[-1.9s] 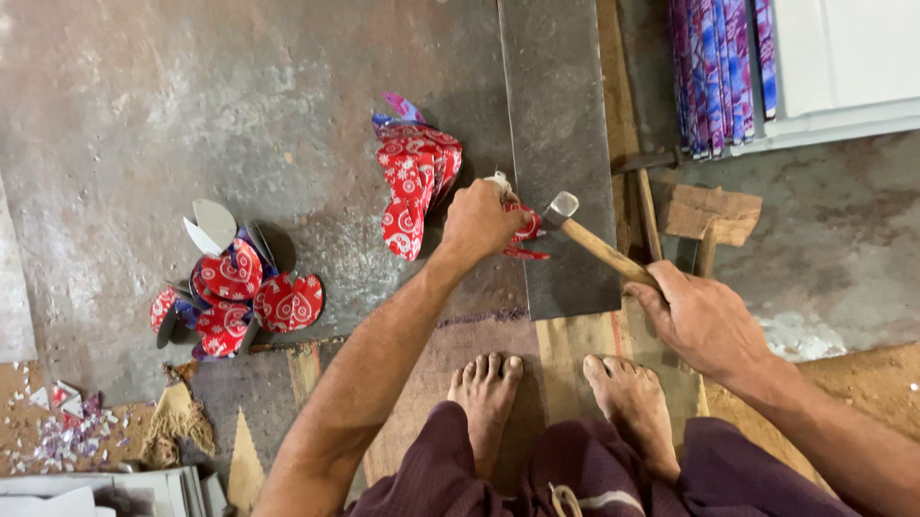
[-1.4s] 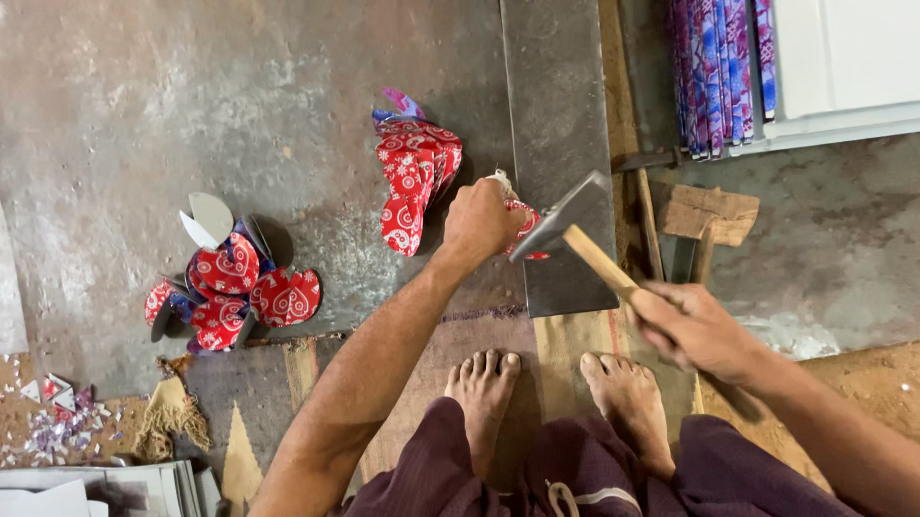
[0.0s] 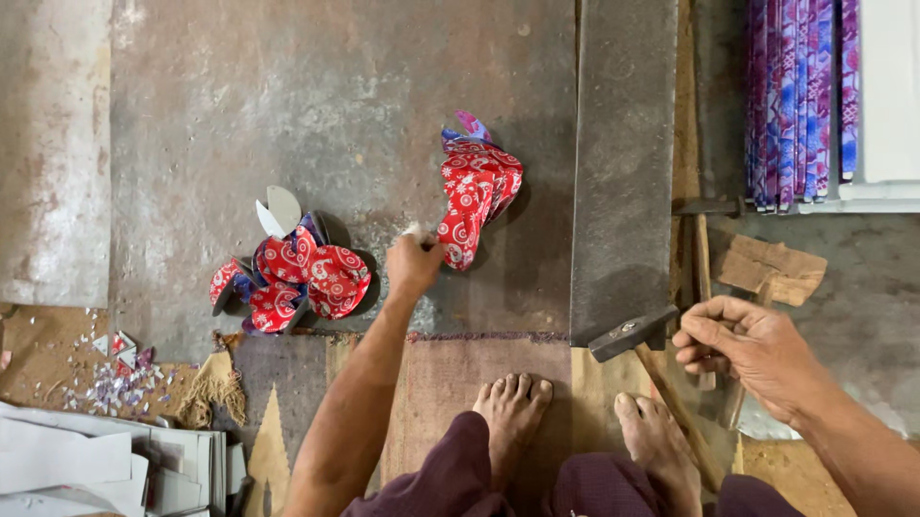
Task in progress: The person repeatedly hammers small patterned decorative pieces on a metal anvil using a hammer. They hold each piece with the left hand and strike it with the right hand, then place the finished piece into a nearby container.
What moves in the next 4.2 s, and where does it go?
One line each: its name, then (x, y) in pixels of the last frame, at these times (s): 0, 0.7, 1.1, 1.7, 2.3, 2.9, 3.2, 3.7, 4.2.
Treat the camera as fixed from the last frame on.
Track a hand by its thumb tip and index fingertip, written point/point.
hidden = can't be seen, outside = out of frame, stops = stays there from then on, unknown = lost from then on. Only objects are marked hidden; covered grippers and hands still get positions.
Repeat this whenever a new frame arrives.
wooden-handled steel hammer: (658, 379) (658, 379) (658, 379) (685, 361) (691, 317) (652, 298) (652, 296) (804, 327) (647, 349)
red patterned metal piece: (460, 238) (456, 240) (439, 247) (572, 264) (581, 269) (579, 267) (581, 268) (584, 268) (614, 227)
left hand: (449, 238)/(432, 233) (460, 251)/(432, 230) (433, 241)/(429, 234) (573, 243)/(563, 238) (578, 245)/(567, 239) (578, 243)/(569, 239) (579, 242)/(569, 237) (582, 242)/(571, 237) (583, 211)/(589, 189)
right hand: (694, 322)/(682, 320) (599, 267)/(601, 261) (645, 273)/(652, 270) (709, 398)/(740, 397) (703, 354)/(718, 349) (674, 334)/(699, 339) (674, 337)/(699, 341) (714, 333)/(720, 331) (677, 355)/(670, 367)

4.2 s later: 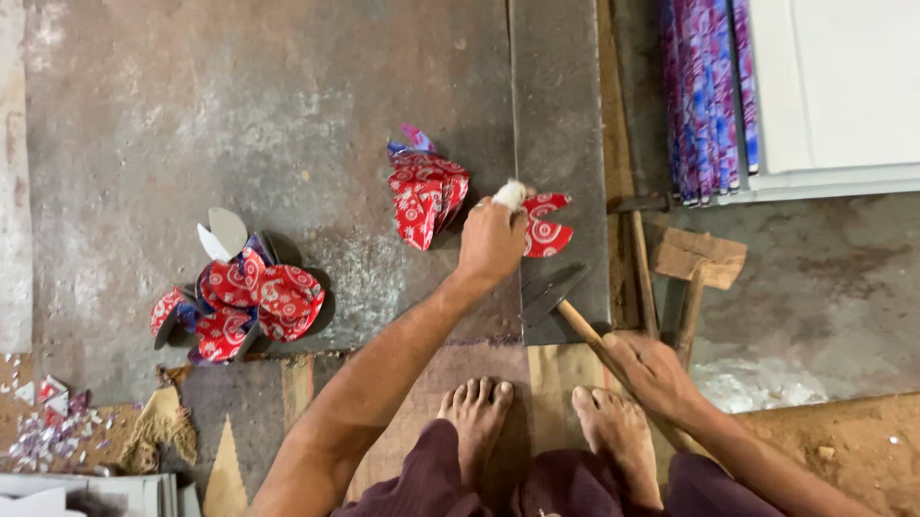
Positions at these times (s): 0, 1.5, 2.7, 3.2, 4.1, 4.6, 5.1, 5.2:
wooden-handled steel hammer: (591, 339) (589, 338) (614, 329) (609, 324) (601, 315) (588, 324) (607, 292) (609, 286)
red patterned metal piece: (543, 225) (501, 188) (551, 200) (550, 204) (547, 211) (543, 216) (550, 226) (551, 226)
left hand: (519, 213)/(523, 193) (487, 211)/(488, 215) (522, 217)/(508, 209) unknown
right hand: (618, 342)/(614, 354) (537, 245)/(548, 236) (627, 376)/(647, 359) (725, 360)/(753, 352) (629, 345)/(645, 353) (621, 355)/(640, 355) (633, 335)/(646, 345) (630, 326)/(646, 336)

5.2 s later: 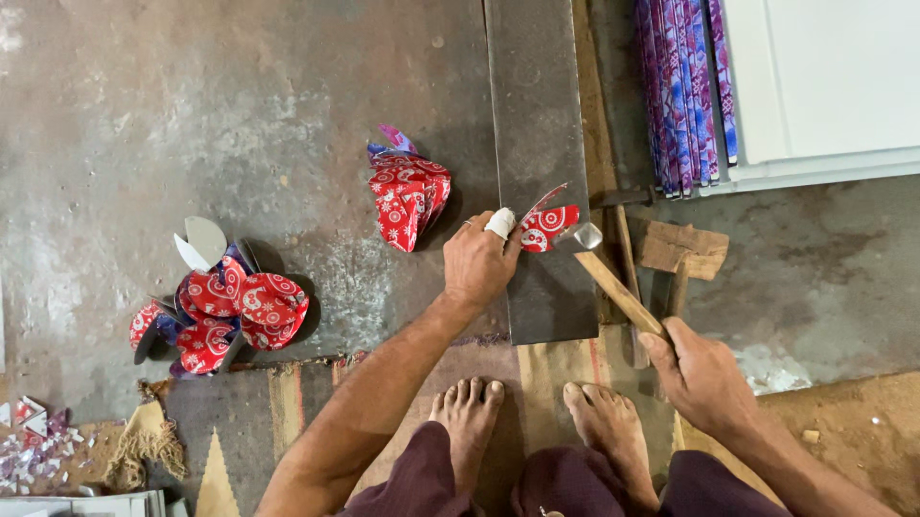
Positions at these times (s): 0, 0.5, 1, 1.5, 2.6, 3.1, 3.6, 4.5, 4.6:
wooden-handled steel hammer: (618, 293) (599, 288) (596, 285) (598, 290) (581, 342) (581, 342) (581, 342) (596, 321) (596, 316)
red patterned metal piece: (546, 224) (541, 226) (551, 226) (546, 227) (491, 227) (483, 244) (473, 237) (526, 237) (528, 237)
left hand: (522, 230)/(508, 228) (520, 233)/(509, 229) (519, 233)/(511, 227) (520, 236)/(512, 228) (483, 227)/(477, 184) (466, 231)/(463, 217) (461, 223)/(452, 212) (521, 224)/(513, 212) (522, 225)/(515, 213)
right hand: (645, 340)/(663, 350) (630, 331)/(655, 340) (630, 329)/(658, 340) (632, 342)/(654, 363) (641, 305)/(622, 292) (584, 263)/(571, 264) (520, 242)/(527, 237) (621, 359)/(638, 366) (626, 354)/(644, 363)

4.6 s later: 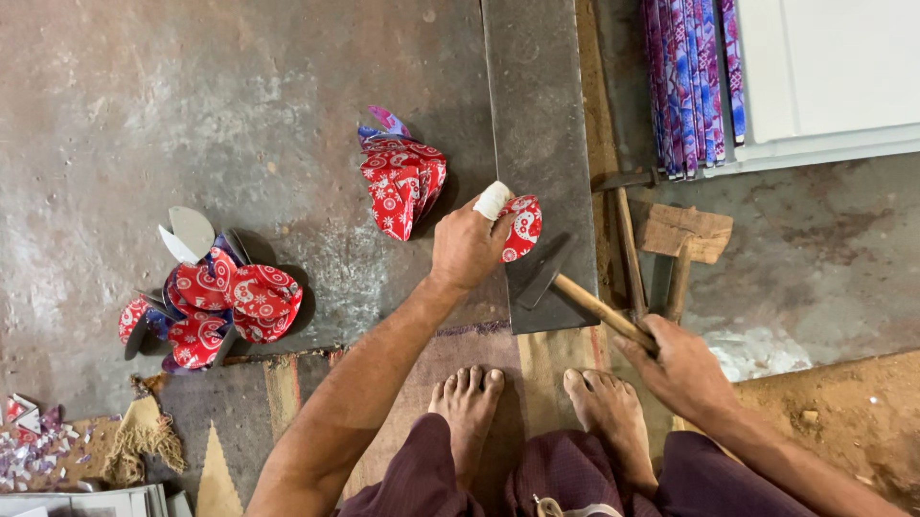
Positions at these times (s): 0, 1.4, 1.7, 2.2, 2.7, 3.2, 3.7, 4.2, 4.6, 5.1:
wooden-handled steel hammer: (592, 306) (709, 314) (592, 294) (587, 316) (587, 316) (587, 316) (595, 313) (631, 269) (609, 264) (612, 260)
red patterned metal piece: (522, 227) (524, 230) (403, 227) (299, 270) stops
red patterned metal piece: (394, 203) (394, 203) (394, 203) (394, 203) (391, 202) (463, 216) (515, 212) (534, 221) stops
left hand: (515, 215)/(507, 203) (504, 231)/(511, 211) (379, 223)/(374, 237) (388, 214)/(403, 195) (375, 200)/(369, 198) (449, 205)/(442, 181) (509, 203)/(499, 183) (525, 209)/(520, 191) (515, 212)/(528, 188) (515, 217)/(527, 198)
right hand: (624, 345)/(641, 354) (624, 305)/(638, 312) (610, 321)/(614, 347) (628, 292)/(613, 285) (618, 276)/(617, 281) (527, 227)/(535, 217) (612, 348)/(630, 330) (660, 312)/(667, 308) (645, 304)/(655, 302) (646, 305)/(661, 300)

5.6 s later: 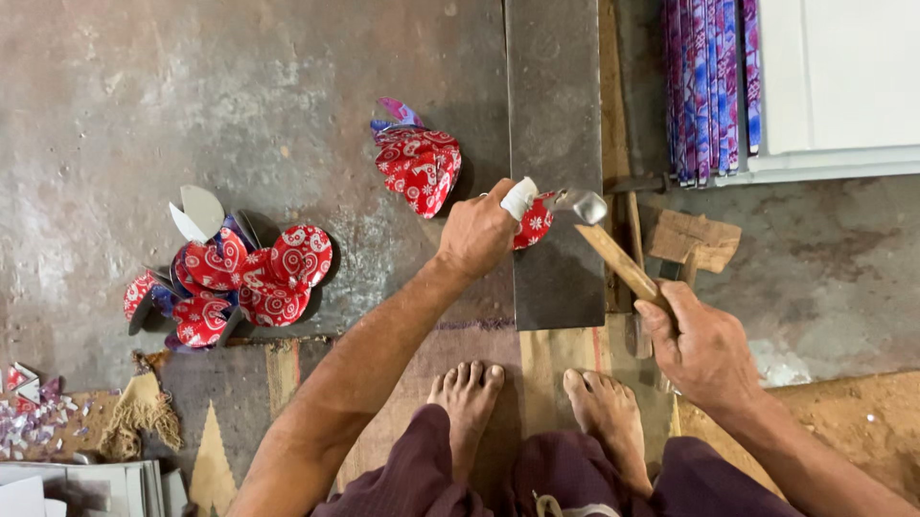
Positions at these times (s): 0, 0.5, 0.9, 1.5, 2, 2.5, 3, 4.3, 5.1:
wooden-handled steel hammer: (621, 264) (602, 260) (646, 250) (598, 316) (594, 322) (594, 322) (594, 322) (630, 267) (628, 277)
red patterned metal piece: (532, 221) (532, 223) (533, 221) (517, 216) (471, 218) (473, 161) (552, 181) (566, 207) (561, 207)
left hand: (517, 211)/(527, 190) (515, 212)/(528, 191) (514, 221)/(526, 195) (510, 193)/(501, 179) (474, 197)/(474, 177) (472, 192)/(471, 190) (527, 197)/(516, 192) (536, 212)/(527, 209) (536, 215)/(527, 212)
right hand: (640, 304)/(651, 298) (639, 304)/(653, 308) (666, 307)/(666, 300) (622, 322)/(627, 346) (589, 348)/(567, 354) (540, 224)/(550, 217) (602, 344)/(626, 331) (650, 310)/(664, 307) (648, 320)/(652, 329)

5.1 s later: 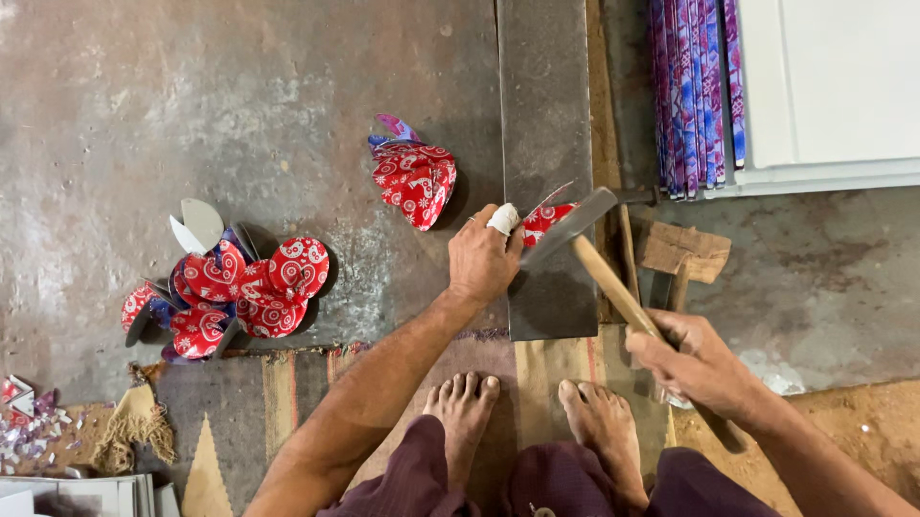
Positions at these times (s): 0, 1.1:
wooden-handled steel hammer: (611, 287) (582, 358)
red patterned metal piece: (545, 220) (505, 237)
left hand: (523, 228)/(514, 224) (492, 222)/(502, 210)
right hand: (631, 328)/(635, 338) (630, 320)/(618, 314)

